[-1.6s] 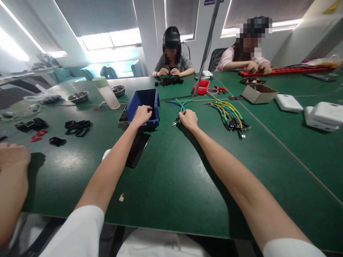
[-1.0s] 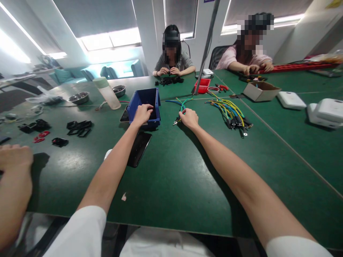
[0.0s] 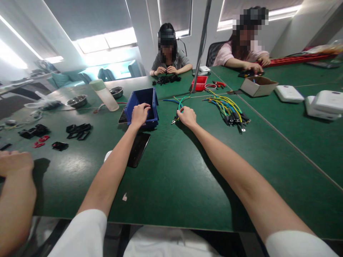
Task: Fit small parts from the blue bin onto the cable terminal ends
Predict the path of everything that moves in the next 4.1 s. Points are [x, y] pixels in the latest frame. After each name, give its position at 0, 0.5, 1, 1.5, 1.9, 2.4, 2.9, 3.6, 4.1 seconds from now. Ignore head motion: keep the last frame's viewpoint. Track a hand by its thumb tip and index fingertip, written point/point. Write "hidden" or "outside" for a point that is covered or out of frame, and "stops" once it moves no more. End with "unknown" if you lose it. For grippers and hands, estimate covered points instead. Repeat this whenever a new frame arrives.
yellow-green cable with ring terminal: [180, 103] [179, 102] [179, 103] [180, 102] [181, 102] [180, 103] [180, 103] [186, 109] [202, 108]
small black sleeve: hidden hidden [147, 104] [147, 109] [158, 114] [170, 124] [170, 126] [172, 130] [174, 129]
left hand: [149, 108]/[150, 107] [148, 107]/[150, 108] [147, 105]/[148, 102] [149, 109]/[149, 108] [160, 114]/[159, 113] [173, 125]/[173, 122] [173, 129]/[173, 124] [175, 131]/[176, 128] [175, 131]/[177, 129]
right hand: [178, 111]/[180, 113] [179, 111]/[180, 112] [179, 109]/[180, 110] [179, 108]/[180, 109] [178, 109]/[180, 110] [178, 109]/[180, 109] [178, 110]/[179, 110] [184, 119]/[187, 122] [190, 122]/[194, 126]

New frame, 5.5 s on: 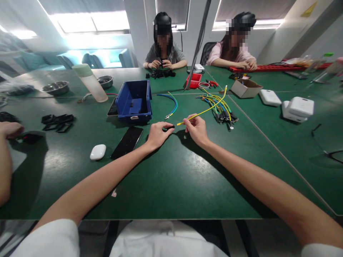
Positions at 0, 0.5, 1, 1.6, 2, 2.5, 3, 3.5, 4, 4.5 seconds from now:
yellow-green cable with ring terminal: [206, 111] [210, 109] [211, 107] [211, 106] [211, 106] [210, 106] [209, 105] [208, 104] [212, 104] [213, 108]
right hand: [184, 119]/[187, 121] [183, 120]/[186, 122] [182, 121]/[185, 123] [180, 122]/[183, 124] [180, 123]/[182, 124] [179, 124]/[182, 125] [178, 125]/[181, 127] [180, 123]/[182, 124] [180, 123]/[183, 122] [180, 122]/[184, 121]

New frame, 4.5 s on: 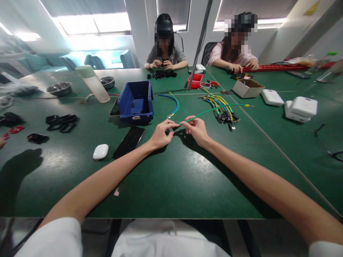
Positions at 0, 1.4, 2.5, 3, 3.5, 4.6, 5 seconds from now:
yellow-green cable with ring terminal: [214, 109] [209, 115] [208, 116] [209, 115] [214, 109] [194, 96] [196, 100]
left hand: [173, 132]/[181, 127] [172, 132]/[179, 126] [171, 132]/[178, 127] [170, 132]/[178, 128] [172, 132]/[178, 130] [179, 132]/[177, 129] [180, 134]/[176, 130]
right hand: [181, 122]/[185, 121] [180, 124]/[184, 123] [180, 125]/[183, 124] [180, 125]/[184, 124] [177, 124]/[182, 123] [179, 124]/[182, 123] [180, 126]/[178, 122]

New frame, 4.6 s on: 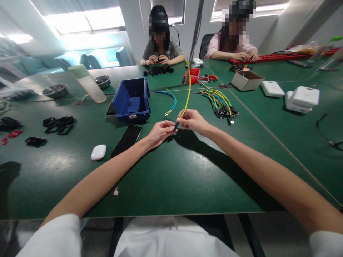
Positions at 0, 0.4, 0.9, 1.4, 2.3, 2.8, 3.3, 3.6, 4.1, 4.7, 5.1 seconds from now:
yellow-green cable with ring terminal: [190, 91] [192, 95] [186, 92] [178, 89] [194, 63] [219, 77] [223, 87] [220, 90] [217, 93] stops
small black sleeve: [176, 126] [177, 127] [177, 128] [176, 128] [200, 109] [228, 109] hidden hidden hidden hidden hidden
left hand: [176, 129]/[174, 126] [177, 130]/[173, 127] [178, 130]/[174, 128] [176, 130]/[170, 127] [179, 131]/[175, 129] [179, 131]/[174, 130] [177, 130]/[174, 129] [178, 131]/[175, 129] [177, 131]/[175, 130] [167, 116]/[166, 115] [140, 98]/[139, 96]
right hand: [175, 121]/[179, 120] [176, 123]/[174, 119] [175, 123]/[172, 117] [172, 122]/[170, 115] [197, 103]/[194, 95] [224, 100]/[225, 97] [229, 105]/[230, 103] [228, 105]/[229, 103] [227, 106]/[228, 104] [225, 106]/[227, 104] [220, 107]/[225, 104]

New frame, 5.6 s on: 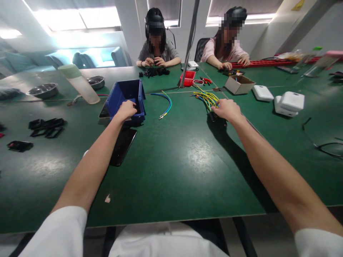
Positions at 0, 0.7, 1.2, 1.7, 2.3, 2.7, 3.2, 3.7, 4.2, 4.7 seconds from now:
yellow-green cable with ring terminal: [171, 102] [171, 102] [171, 102] [171, 102] [169, 101] [172, 100] [174, 99] [179, 93] [182, 96] [192, 105]
right hand: [211, 108]/[217, 106] [207, 105]/[210, 103] [184, 103]/[186, 103] [172, 107]/[175, 110] [168, 108]/[170, 109] [171, 102]/[173, 107] [171, 105]/[174, 106] [177, 103]/[179, 101] [177, 110]/[183, 108] [182, 119]/[189, 119]

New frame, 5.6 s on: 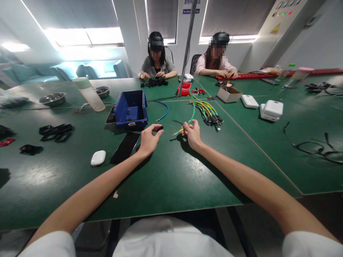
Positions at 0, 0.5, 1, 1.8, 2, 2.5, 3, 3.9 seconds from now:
small black sleeve: [160, 128] [164, 137] [165, 137] stops
left hand: [162, 131]/[162, 127] [169, 139]/[169, 136] [169, 140]/[170, 137] stops
right hand: [184, 123]/[190, 123] [184, 123]/[190, 124] [182, 124]/[189, 125] [180, 126]/[187, 126] [180, 126]/[187, 126] [179, 127]/[186, 126] stops

